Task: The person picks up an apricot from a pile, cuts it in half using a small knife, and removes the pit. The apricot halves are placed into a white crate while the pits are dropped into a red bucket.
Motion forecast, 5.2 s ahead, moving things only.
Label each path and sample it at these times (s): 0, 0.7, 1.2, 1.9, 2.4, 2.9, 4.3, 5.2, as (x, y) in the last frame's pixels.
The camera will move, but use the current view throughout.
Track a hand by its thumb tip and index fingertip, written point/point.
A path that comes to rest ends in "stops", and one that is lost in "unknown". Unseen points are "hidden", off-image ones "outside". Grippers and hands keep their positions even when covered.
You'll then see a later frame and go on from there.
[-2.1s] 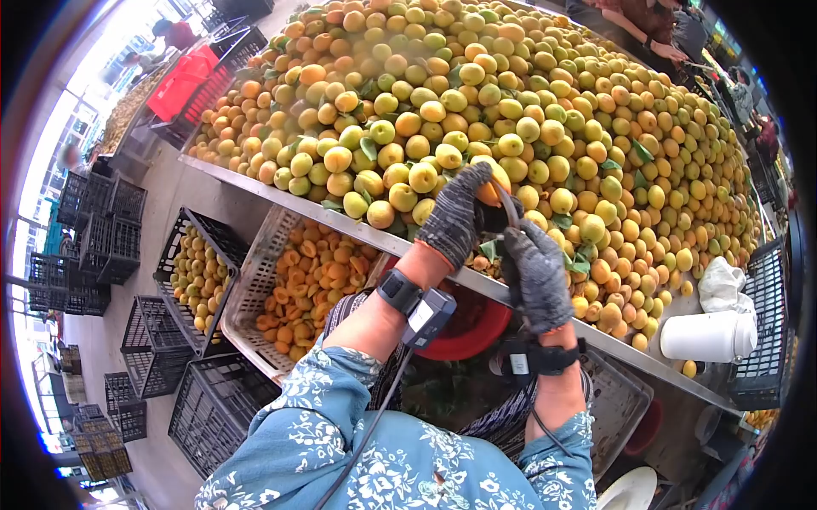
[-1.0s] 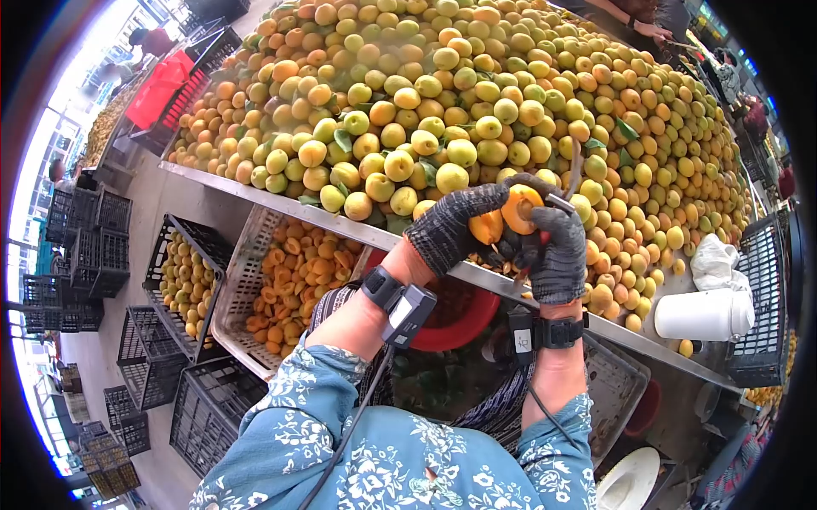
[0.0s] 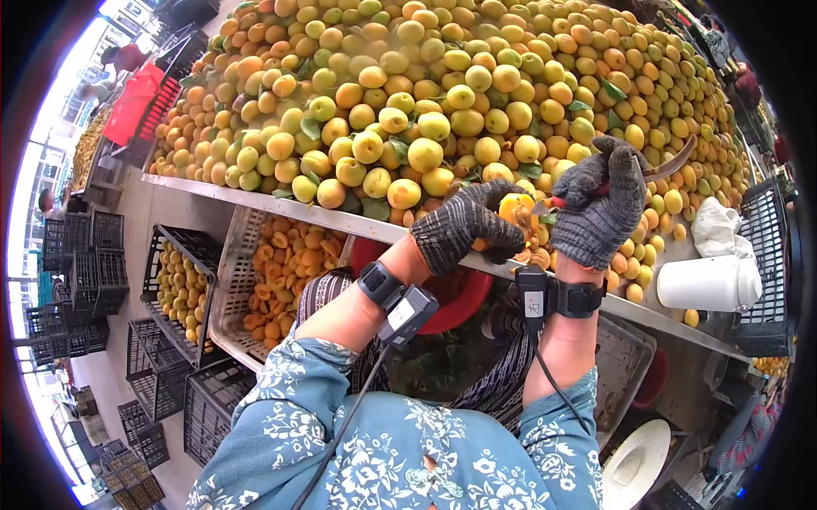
small curved knife with red handle: (642, 175) (617, 169) (616, 164) (510, 156) (526, 158) (498, 178) (589, 154) (514, 155)
orange apricot: (513, 213) (511, 210) (508, 194) (478, 178) (445, 163) (255, 232) hidden hidden
left hand: (520, 240)/(529, 211) (516, 241)/(527, 206) (515, 221)/(513, 188) (492, 204)/(491, 166) (456, 178)/(459, 140) (256, 228)/(260, 214) (523, 93)/(499, 56) (460, 140)/(457, 101)
right hand: (625, 150)/(601, 146) (597, 153)/(571, 153) (581, 148)/(575, 155) (491, 168)/(485, 167) (500, 176)/(497, 171) (489, 205)/(496, 194) (560, 159)/(563, 158) (522, 161)/(506, 166)

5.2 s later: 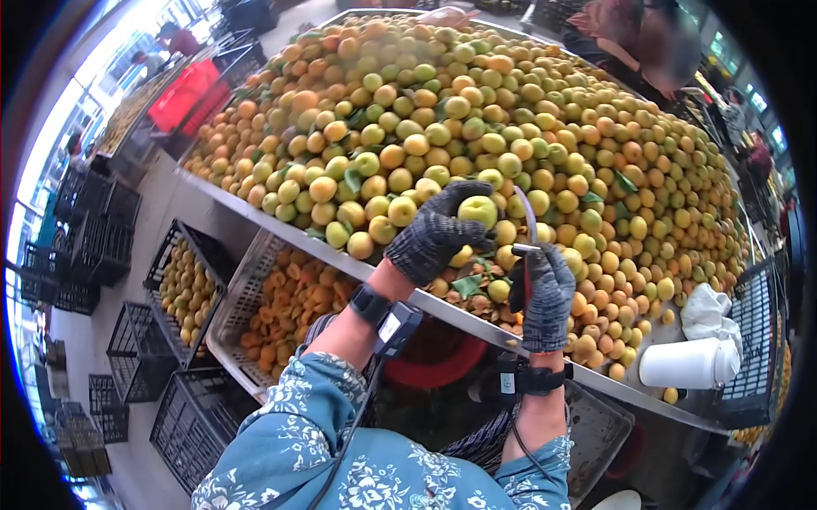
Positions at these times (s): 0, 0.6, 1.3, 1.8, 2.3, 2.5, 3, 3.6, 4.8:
small curved knife with red handle: (529, 245) (512, 254) (544, 254) (531, 243) (523, 240) (519, 238) (499, 252) (483, 259) (499, 266)
yellow-green apricot: (477, 213) (470, 211) (370, 157) hidden hidden hidden hidden hidden hidden
yellow-orange apricot: hidden hidden hidden hidden hidden (346, 105) (465, 212) (466, 235) (489, 238)
left hand: (488, 229)/(491, 191) (464, 209)/(484, 191) (375, 152)/(372, 146) (301, 108)/(289, 95) (309, 93)/(294, 86) (340, 104)/(349, 89) (472, 218)/(479, 189) (475, 240)/(476, 224) (481, 227)/(495, 215)
right hand: (534, 251)/(520, 253) (513, 263)/(507, 260) (548, 256)/(537, 258) (536, 246)/(525, 248) (527, 240)/(516, 242) (522, 242)/(511, 241) (500, 257)/(494, 255) (482, 266)/(481, 261) (494, 282)/(492, 278)

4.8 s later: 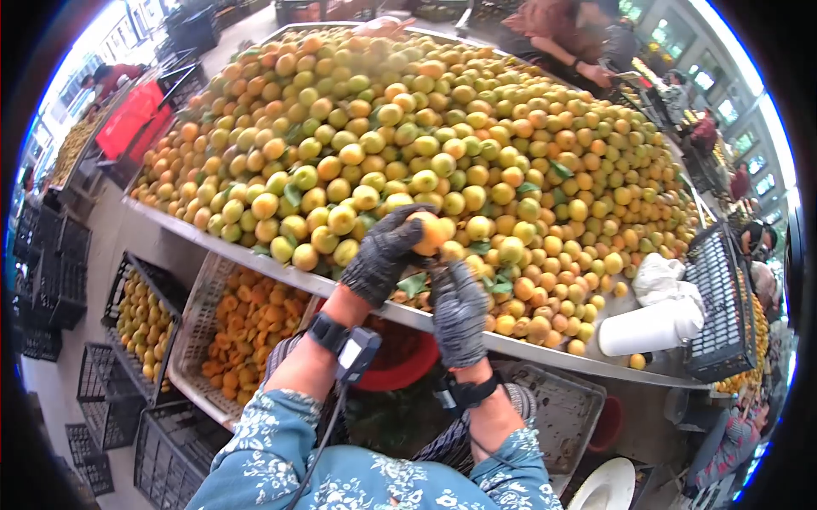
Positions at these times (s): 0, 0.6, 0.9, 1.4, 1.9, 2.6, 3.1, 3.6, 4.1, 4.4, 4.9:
small curved knife with red handle: (440, 260) (444, 253) (446, 249) (436, 248) (427, 247) (473, 240) (510, 242) (518, 242) (571, 256) (572, 257) (555, 256)
yellow-orange apricot: (426, 233) (433, 236) (439, 232) (425, 240) (420, 235) (441, 250) (443, 254) (445, 277) (463, 300) stops
left hand: (418, 223)/(431, 212) (440, 244)/(438, 217) (434, 232)/(445, 226) (417, 226)/(428, 217) (407, 222)/(420, 223) (440, 237)/(449, 231) (421, 248)/(440, 236) (443, 292)/(452, 254) (462, 316)/(474, 277) stops
right hand: (438, 275)/(436, 272) (442, 265)/(442, 257) (442, 263)/(440, 257) (422, 267)/(430, 251) (419, 258)/(417, 248) (441, 265)/(452, 230) (487, 257)/(477, 242) (490, 255)/(488, 233) (555, 245)/(541, 243) (547, 242)/(541, 242) (549, 239)/(531, 242)

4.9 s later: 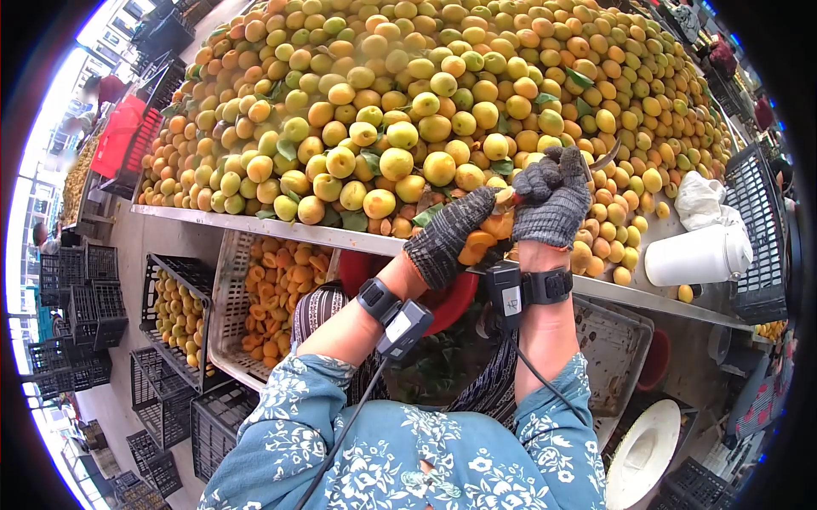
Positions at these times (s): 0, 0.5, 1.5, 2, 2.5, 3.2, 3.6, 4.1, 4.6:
small curved knife with red handle: (587, 168) (509, 169) (541, 155) (519, 157) (525, 153) (483, 145) (488, 140) (494, 135) (554, 165)
yellow-orange apricot: (490, 231) (470, 212) (228, 271) hidden hidden hidden hidden hidden hidden
blemished yellowish apricot: hidden hidden hidden hidden hidden hidden (506, 152) (666, 352) (637, 280)
left hand: (489, 244)/(496, 197) (468, 214)/(469, 178) (222, 243)/(229, 231) (198, 154)/(198, 152) (233, 121)/(218, 128) (214, 129)/(207, 119) (506, 159)/(511, 126) (664, 373)/(664, 356) (645, 304)/(641, 263)
right hand: (577, 148)/(555, 153) (490, 181)/(493, 160) (521, 161)/(523, 155) (502, 163)/(504, 153) (500, 158)/(501, 148) (473, 152)/(477, 153) (484, 143)/(488, 143) (493, 156)/(497, 156) (543, 167)/(544, 169)

